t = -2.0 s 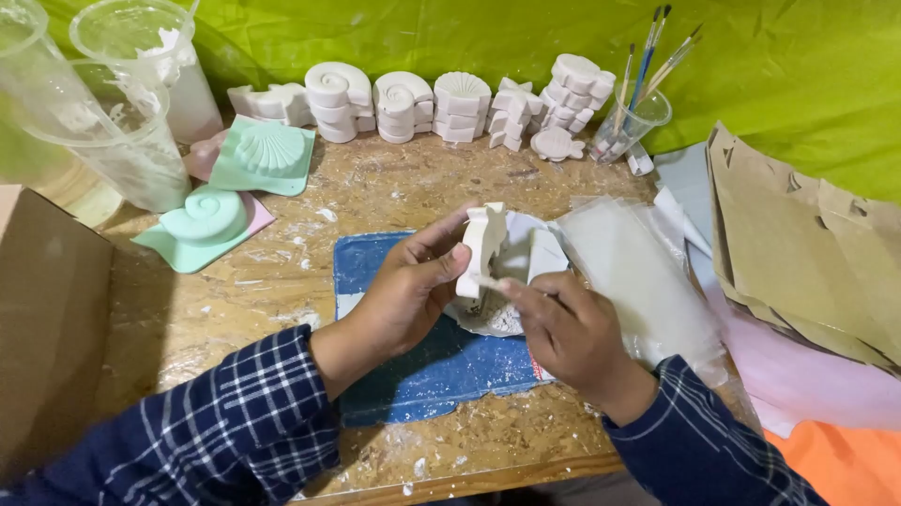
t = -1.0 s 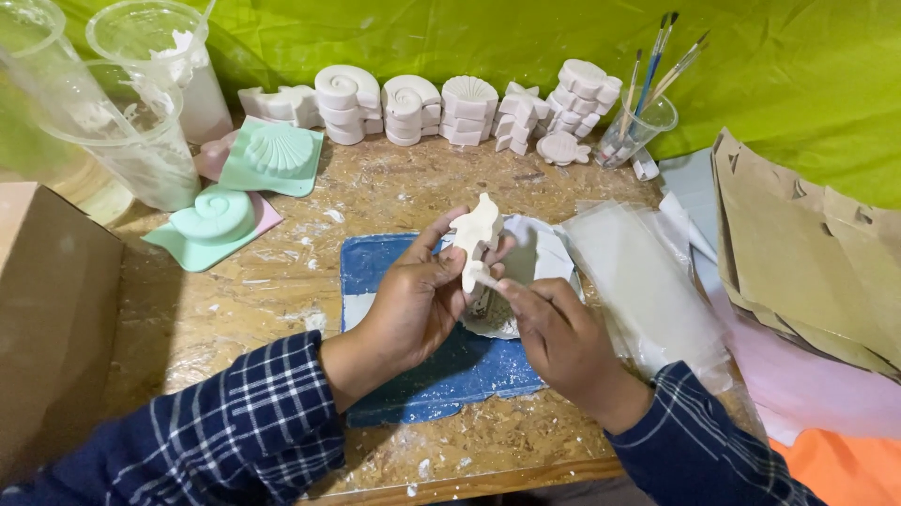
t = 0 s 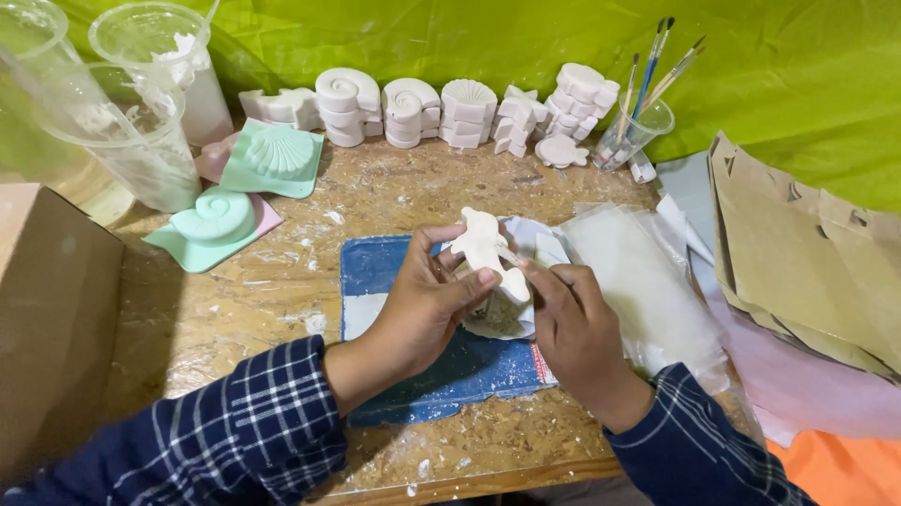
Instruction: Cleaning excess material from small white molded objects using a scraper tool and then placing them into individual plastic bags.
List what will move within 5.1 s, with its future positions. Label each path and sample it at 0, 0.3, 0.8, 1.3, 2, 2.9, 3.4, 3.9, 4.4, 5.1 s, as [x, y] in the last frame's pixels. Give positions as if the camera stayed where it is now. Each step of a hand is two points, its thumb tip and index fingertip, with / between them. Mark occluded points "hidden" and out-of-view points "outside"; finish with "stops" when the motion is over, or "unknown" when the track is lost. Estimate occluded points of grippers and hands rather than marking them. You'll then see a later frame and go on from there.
white molded dolphin figure: [487, 252] [486, 249] [494, 256] [498, 267] [484, 277] [474, 267] [494, 266] [495, 267] [489, 265] [481, 260]
thin scraper stick: [512, 259] [515, 253] [522, 251] [533, 242] [514, 264] [515, 244] [521, 248] [515, 251] [505, 260] [506, 258]
left hand: [485, 273]/[464, 231] [487, 268]/[464, 230] [478, 261]/[484, 228] [484, 267]/[497, 232] [480, 270]/[500, 248] [486, 272]/[489, 227] [498, 294]/[492, 217] [498, 298]/[493, 229] [485, 281]/[484, 225] [470, 262]/[477, 217]
right hand: [550, 287]/[527, 264] [548, 285]/[532, 259] [553, 281]/[541, 256] [559, 276]/[548, 248] [546, 290]/[530, 269] [549, 276]/[531, 253] [552, 276]/[532, 252] [544, 281]/[529, 265] [537, 290]/[520, 271] [533, 283]/[518, 256]

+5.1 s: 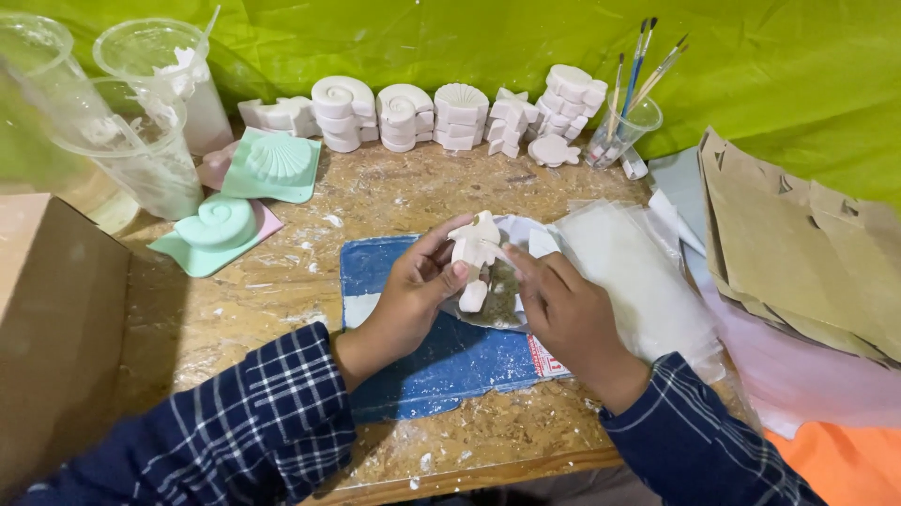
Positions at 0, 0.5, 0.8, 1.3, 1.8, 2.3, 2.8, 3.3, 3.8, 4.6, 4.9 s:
thin scraper stick: [498, 253] [495, 265] [490, 273] [500, 260] [508, 251] [518, 240] [515, 251] [504, 255] [512, 251] [499, 261] [500, 260]
left hand: [463, 258]/[470, 215] [466, 260]/[468, 217] [466, 259]/[468, 217] [467, 260]/[470, 215] [459, 253]/[470, 214] [467, 269]/[478, 224] [475, 274]/[485, 223] [473, 272]/[480, 223] [474, 273]/[481, 222] [483, 285]/[484, 235] [486, 285]/[487, 236]
right hand: [525, 277]/[510, 251] [517, 287]/[503, 275] [517, 293]/[500, 278] [526, 280]/[511, 266] [533, 273]/[519, 255] [542, 264]/[528, 247] [540, 275]/[524, 258] [530, 282]/[517, 270] [534, 276]/[521, 261] [525, 285]/[510, 272] [526, 281]/[512, 272]

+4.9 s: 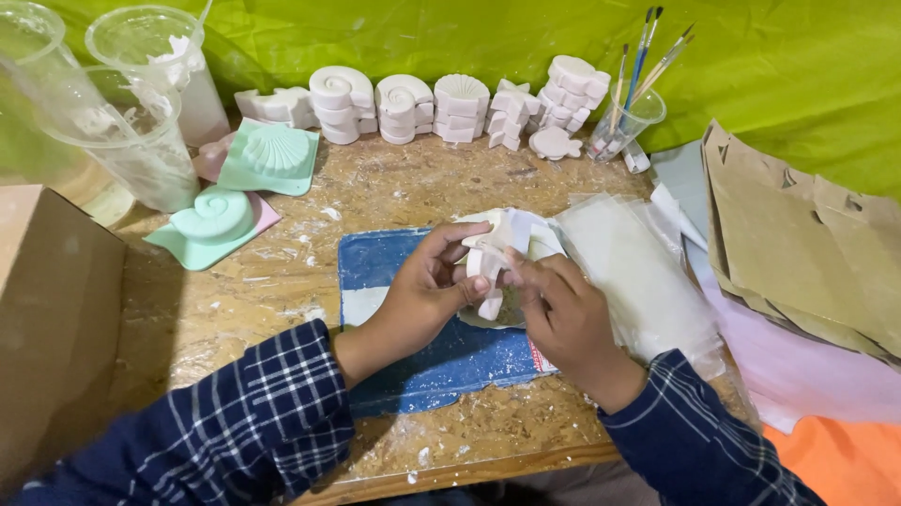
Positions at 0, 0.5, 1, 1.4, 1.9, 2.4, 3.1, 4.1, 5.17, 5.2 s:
white molded dolphin figure: [486, 261] [489, 264] [481, 247] [464, 238] [472, 242] [473, 242] [475, 245] [478, 252] [485, 256] [486, 256]
thin scraper stick: [498, 254] [501, 252] [500, 267] [509, 243] [509, 241] [509, 243] [505, 250] [516, 249] [524, 236] [509, 248]
left hand: [484, 280]/[485, 230] [485, 284]/[484, 234] [471, 258]/[475, 206] [455, 243]/[459, 193] [456, 246]/[467, 204] [453, 247]/[465, 206] [456, 250]/[469, 209] [459, 259]/[476, 217] [464, 252]/[475, 209] [463, 251]/[475, 211]
right hand: [524, 276]/[510, 266] [524, 273]/[508, 262] [523, 281]/[513, 278] [529, 262]/[520, 245] [530, 259]/[516, 236] [533, 263]/[516, 237] [534, 265]/[514, 242] [535, 269]/[529, 268] [535, 265]/[525, 254] [530, 272]/[519, 261]

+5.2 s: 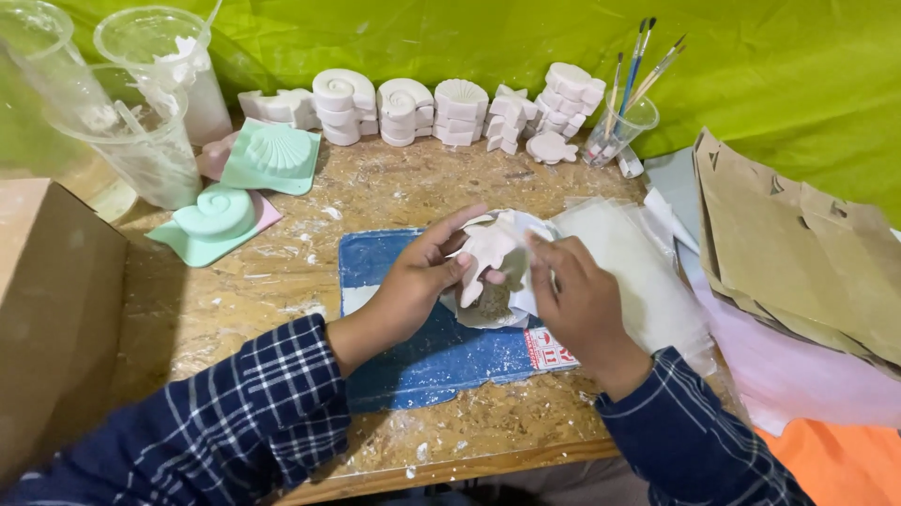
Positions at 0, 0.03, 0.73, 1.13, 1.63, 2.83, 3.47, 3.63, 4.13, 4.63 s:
white molded dolphin figure: [484, 254] [485, 254] [482, 235] [457, 212] [487, 245] [501, 247] [506, 254] [502, 249] [503, 256] [491, 271]
thin scraper stick: [522, 235] [508, 247] [503, 244] [567, 206] hidden hidden hidden hidden hidden hidden
left hand: [464, 250]/[475, 208] [463, 250]/[475, 210] [470, 248]/[471, 197] [446, 226]/[444, 185] [484, 271]/[477, 199] [485, 280]/[495, 233] [483, 275]/[504, 241] [483, 270]/[503, 229] [483, 277]/[499, 232] [492, 287]/[497, 247]
right hand: [534, 263]/[524, 253] [529, 270]/[518, 259] [531, 262]/[520, 254] [570, 218]/[570, 201] [505, 325]/[477, 256] [539, 306]/[518, 255] [540, 288]/[521, 233] [548, 291]/[540, 278] [508, 312]/[503, 249] [509, 274]/[509, 265]

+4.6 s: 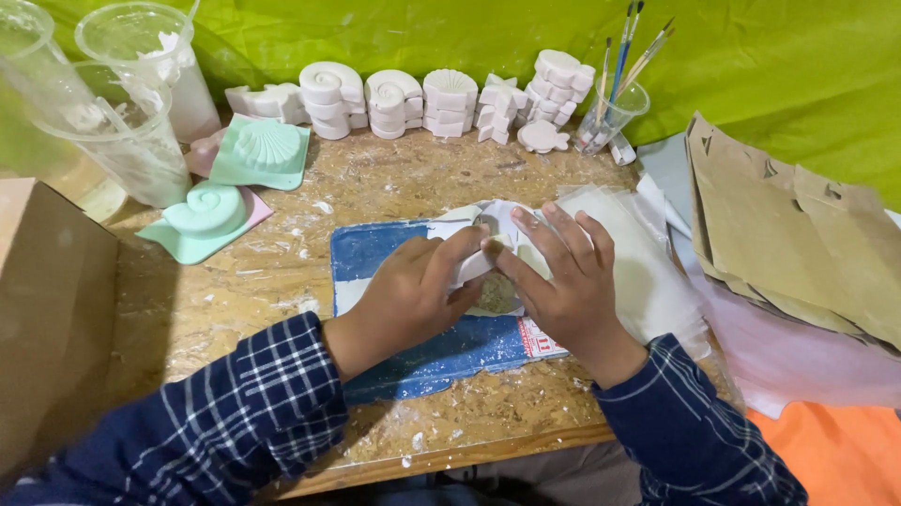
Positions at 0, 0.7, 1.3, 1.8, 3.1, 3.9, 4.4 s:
white molded dolphin figure: [479, 259] [481, 256] [471, 261] [459, 258] [472, 271] [494, 267] [494, 259]
left hand: [481, 275]/[483, 234] [481, 267]/[484, 228] [482, 271]/[474, 232] [475, 271]/[463, 230] [490, 295]/[476, 238] [489, 283]/[501, 244] [483, 274]/[497, 239]
right hand: [498, 262]/[497, 252] [507, 293]/[518, 255] [488, 289]/[499, 237] [475, 333]/[466, 256] [465, 346]/[453, 288] [505, 282]/[497, 270] [514, 318]/[505, 285]

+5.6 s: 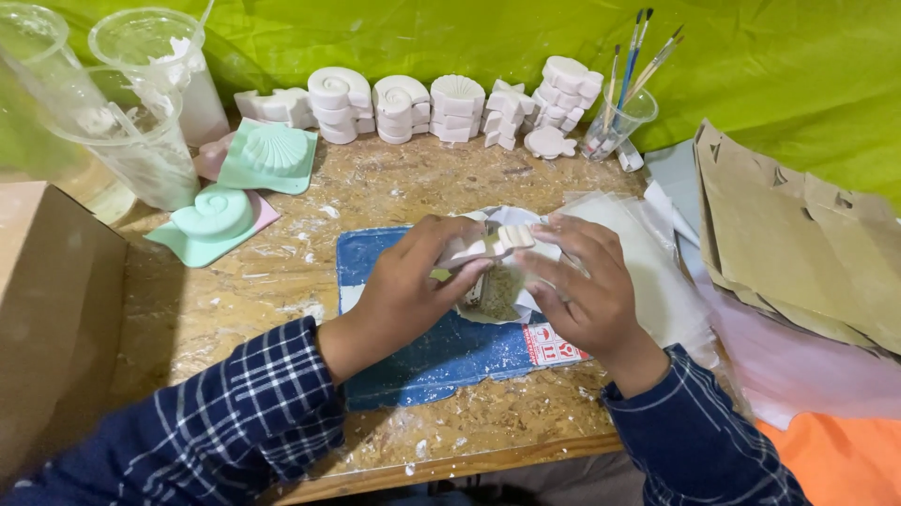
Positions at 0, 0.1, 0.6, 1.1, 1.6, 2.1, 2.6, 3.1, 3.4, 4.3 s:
white molded dolphin figure: [487, 246] [485, 244] [490, 256] [496, 252] [495, 253] [482, 270] [491, 260] [520, 273] [516, 281] [458, 235]
left hand: [484, 261]/[479, 223] [484, 260]/[477, 221] [488, 279]/[498, 243] [488, 276]/[498, 240] [485, 276]/[493, 229] [489, 285]/[497, 224] [488, 278]/[492, 213] [486, 309]/[503, 214] [483, 244]/[499, 226] [476, 249]/[448, 223]
right hand: [525, 281]/[513, 258] [522, 292]/[512, 267] [487, 292]/[505, 264] [504, 304]/[516, 274] [504, 308]/[507, 270] [478, 335]/[481, 256] [499, 338]/[492, 312] [530, 277]/[529, 260] [529, 279]/[516, 274] [517, 285]/[502, 236]

